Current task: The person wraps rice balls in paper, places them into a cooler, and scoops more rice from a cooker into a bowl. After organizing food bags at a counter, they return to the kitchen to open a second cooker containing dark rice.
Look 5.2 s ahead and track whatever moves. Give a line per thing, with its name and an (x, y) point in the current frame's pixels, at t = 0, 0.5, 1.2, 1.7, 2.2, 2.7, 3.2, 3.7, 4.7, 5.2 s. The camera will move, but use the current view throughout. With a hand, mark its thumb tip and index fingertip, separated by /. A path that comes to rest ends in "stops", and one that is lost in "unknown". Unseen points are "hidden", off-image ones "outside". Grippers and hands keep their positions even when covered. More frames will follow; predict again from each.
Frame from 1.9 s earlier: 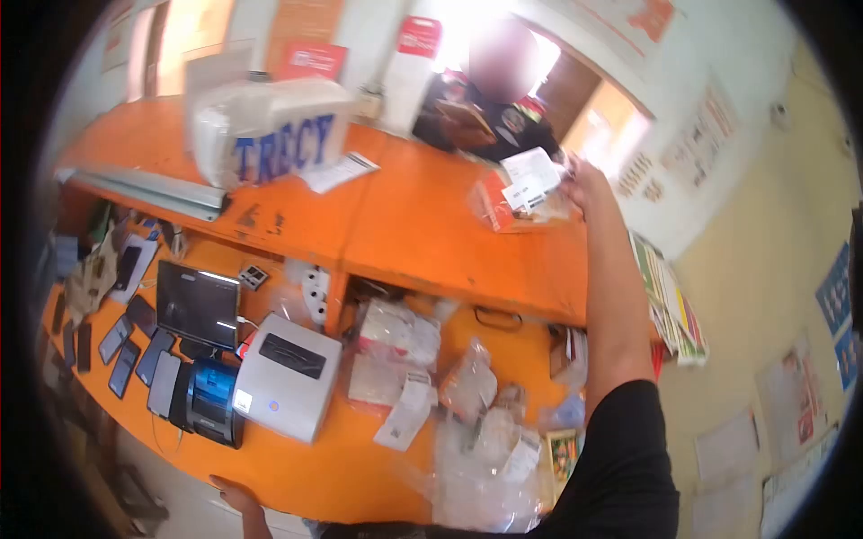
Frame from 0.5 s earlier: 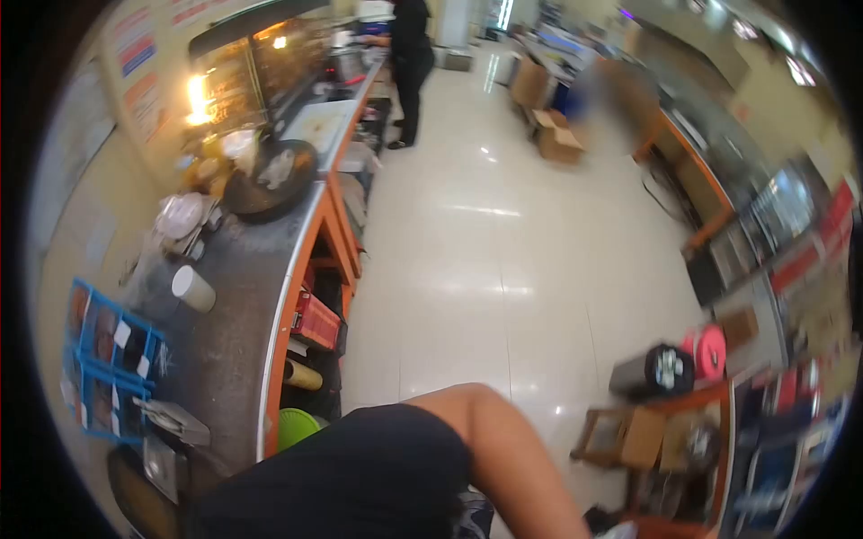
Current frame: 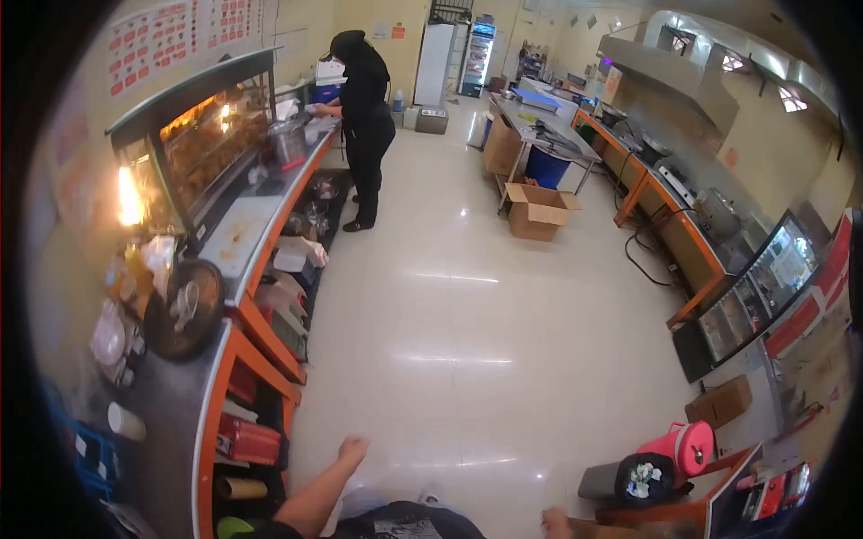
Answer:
stack of white wrapping paper: hidden (283, 107) (283, 107) (283, 107) (280, 104) (276, 103) (278, 103) (291, 87) (258, 159) (268, 176)
left hand: (366, 440)/(362, 443) (307, 450)/(308, 453) (331, 257)/(332, 262) (316, 194)/(317, 203) (308, 92)/(301, 94) (285, 107)/(281, 105) (289, 107)/(283, 108) (288, 90)/(283, 87) (270, 151)/(264, 151) (290, 178)/(279, 178)
right hand: (542, 511)/(541, 518) (472, 332)/(475, 333) (435, 237)/(439, 243) (313, 118)/(314, 118) (294, 104)/(294, 103) (289, 107)/(290, 106) (287, 100)/(290, 105) (304, 78)/(301, 81) (309, 105)/(312, 106) (287, 108)/(281, 104)

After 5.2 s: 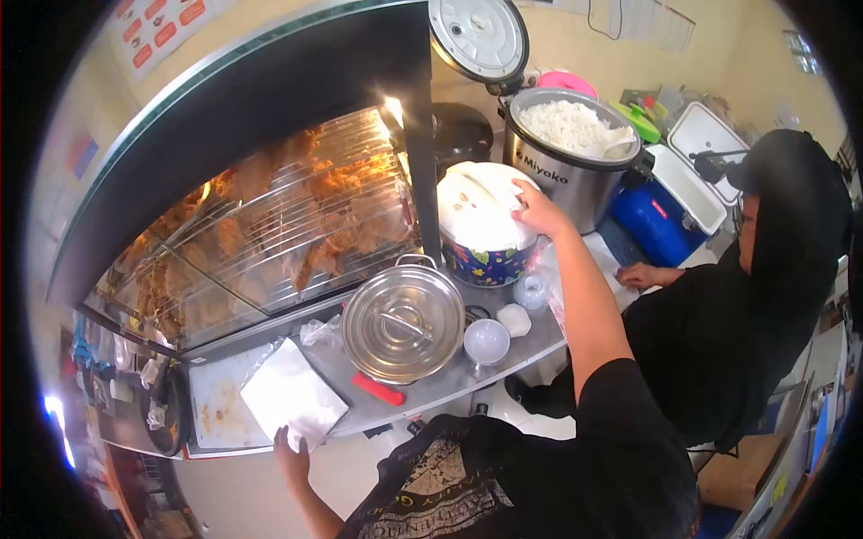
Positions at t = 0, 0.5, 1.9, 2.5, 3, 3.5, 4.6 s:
stack of white wrapping paper: (293, 395) (305, 372) stops
white lid of the blue patterned rice cooker: (488, 203) (477, 170) (492, 213) (495, 224) (493, 214) (502, 150) (481, 136)
left hand: (303, 445)/(288, 428) (346, 400)/(343, 387) (366, 390)/(363, 374) (398, 347)/(401, 327) (470, 323)/(472, 301) (490, 164)/(497, 159) (457, 94)/(456, 97)
right hand: (509, 212)/(512, 181) (513, 190)/(473, 143) (497, 207)/(504, 183) (501, 220)/(509, 192) (507, 207)/(501, 179) (529, 119)/(533, 125) (525, 285)/(533, 280)

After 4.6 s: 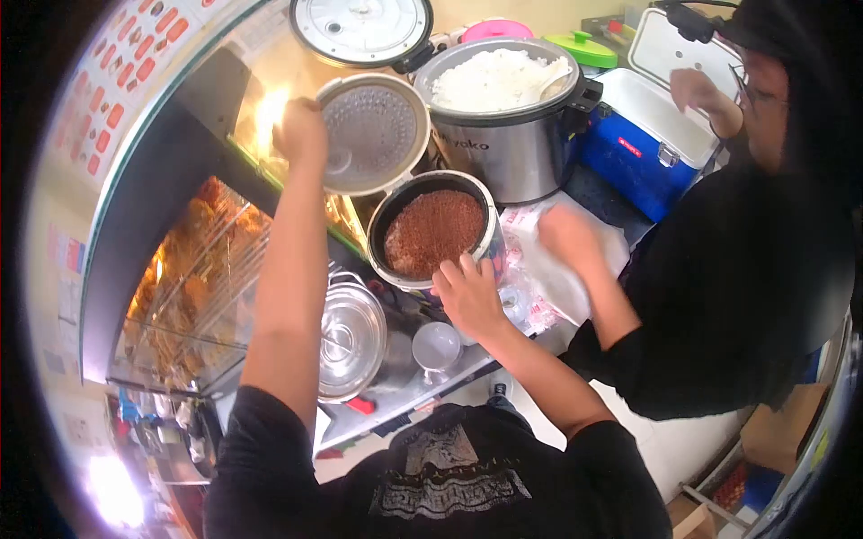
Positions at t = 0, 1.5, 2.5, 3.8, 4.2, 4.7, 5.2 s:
black inner pot of dark rice: (433, 232) (433, 232) (420, 228) (420, 224) (420, 219) (386, 197) (327, 382)
left hand: (310, 109)/(314, 111) (330, 184)/(327, 175) (370, 243)/(376, 237) (370, 243)/(373, 247) (358, 259)/(353, 264) (286, 257)/(277, 253) (248, 403)/(241, 404)
right hand: (437, 291)/(445, 283) (413, 284)/(425, 276) (453, 185)/(458, 181) (444, 159)/(466, 165) (462, 149)/(459, 167) (451, 88)/(456, 126) (407, 269)/(412, 285)

